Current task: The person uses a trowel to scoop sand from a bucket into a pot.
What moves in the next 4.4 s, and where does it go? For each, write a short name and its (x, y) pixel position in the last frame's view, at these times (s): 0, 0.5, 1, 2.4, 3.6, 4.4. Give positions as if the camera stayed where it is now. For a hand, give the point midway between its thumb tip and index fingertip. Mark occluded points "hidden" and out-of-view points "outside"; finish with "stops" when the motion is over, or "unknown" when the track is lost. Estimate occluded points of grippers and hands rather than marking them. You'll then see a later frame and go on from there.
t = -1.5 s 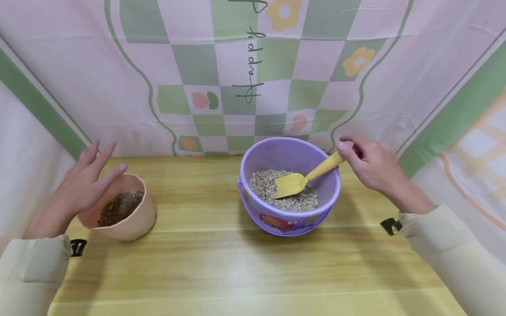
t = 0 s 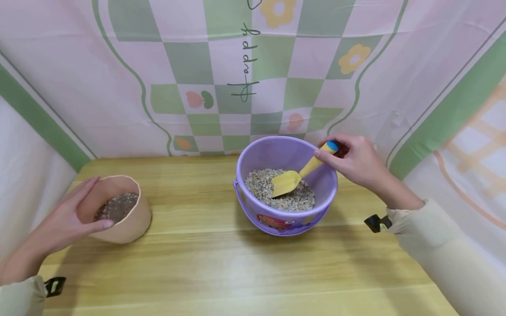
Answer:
yellow trowel with blue tip: (304, 171) (302, 171) (302, 171) (321, 165) (328, 168) (325, 174)
peach plastic flower pot: (115, 209) (115, 209) (116, 209) (148, 205) (169, 203) (174, 203)
left hand: (114, 197) (113, 206) (113, 205) (148, 199) (172, 197) (178, 198)
right hand: (327, 152) (321, 158) (321, 161) (340, 148) (347, 153) (340, 159)

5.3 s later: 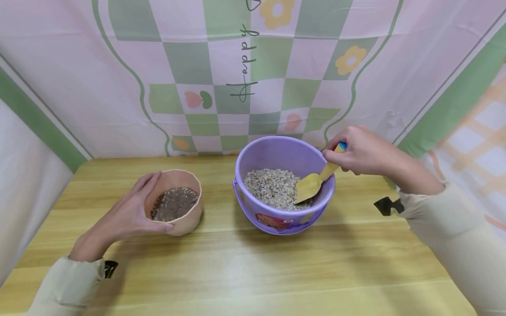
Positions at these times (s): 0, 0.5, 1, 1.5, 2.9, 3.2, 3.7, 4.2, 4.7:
yellow trowel with blue tip: (323, 176) (322, 176) (322, 176) (322, 175) (318, 177) (316, 177) (316, 177) (313, 177) (309, 178)
left hand: (178, 197) (184, 187) (225, 177) (259, 176) (268, 176) unknown
right hand: (333, 156) (335, 156) (335, 156) (335, 156) (332, 158) (331, 158) (330, 159) (328, 160) (324, 161)

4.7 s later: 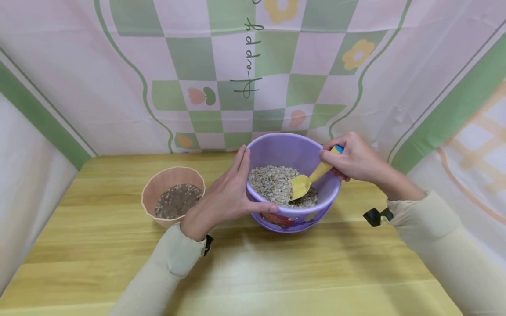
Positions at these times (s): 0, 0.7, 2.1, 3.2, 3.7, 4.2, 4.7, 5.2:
yellow trowel with blue tip: (315, 176) (314, 175) (303, 176) (303, 176) (300, 176) (299, 176) stops
right hand: (330, 158) (328, 158) (320, 161) (321, 161) (318, 160) stops

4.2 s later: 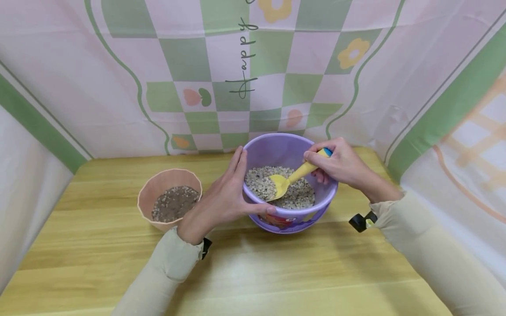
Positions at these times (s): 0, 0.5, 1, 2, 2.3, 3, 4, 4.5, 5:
yellow trowel with blue tip: (296, 176) (295, 176) (293, 173) (292, 172) (292, 172) (292, 171) (296, 170) (301, 167) (307, 165)
right hand: (314, 159) (314, 159) (314, 157) (316, 154) (316, 155) (318, 154) (323, 153) (331, 152) (340, 150)

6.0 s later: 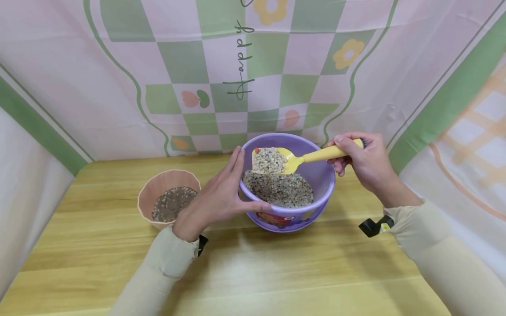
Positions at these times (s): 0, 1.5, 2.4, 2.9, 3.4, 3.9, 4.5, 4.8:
yellow trowel with blue tip: (307, 158) (291, 152) (277, 147) (270, 146) (253, 146) (238, 147) (231, 148) (228, 149)
left hand: (266, 174) (206, 180) (182, 190) unknown
right hand: (342, 142) (328, 133) (313, 127) (305, 125) (285, 123) (268, 124) (260, 125) (256, 125)

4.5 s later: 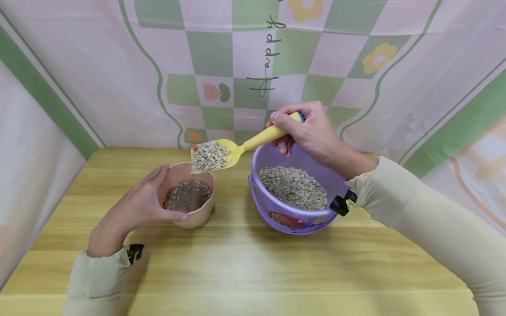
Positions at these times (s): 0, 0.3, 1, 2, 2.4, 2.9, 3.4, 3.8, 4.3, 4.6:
yellow trowel with blue tip: (247, 146) (243, 147) (234, 152) (230, 155) (231, 154) (236, 150) (253, 148) (275, 145) (301, 145) (316, 146)
right hand: (279, 123) (274, 123) (261, 132) (251, 139) (250, 142) (257, 137) (279, 134) (305, 131) (335, 131) (350, 133)

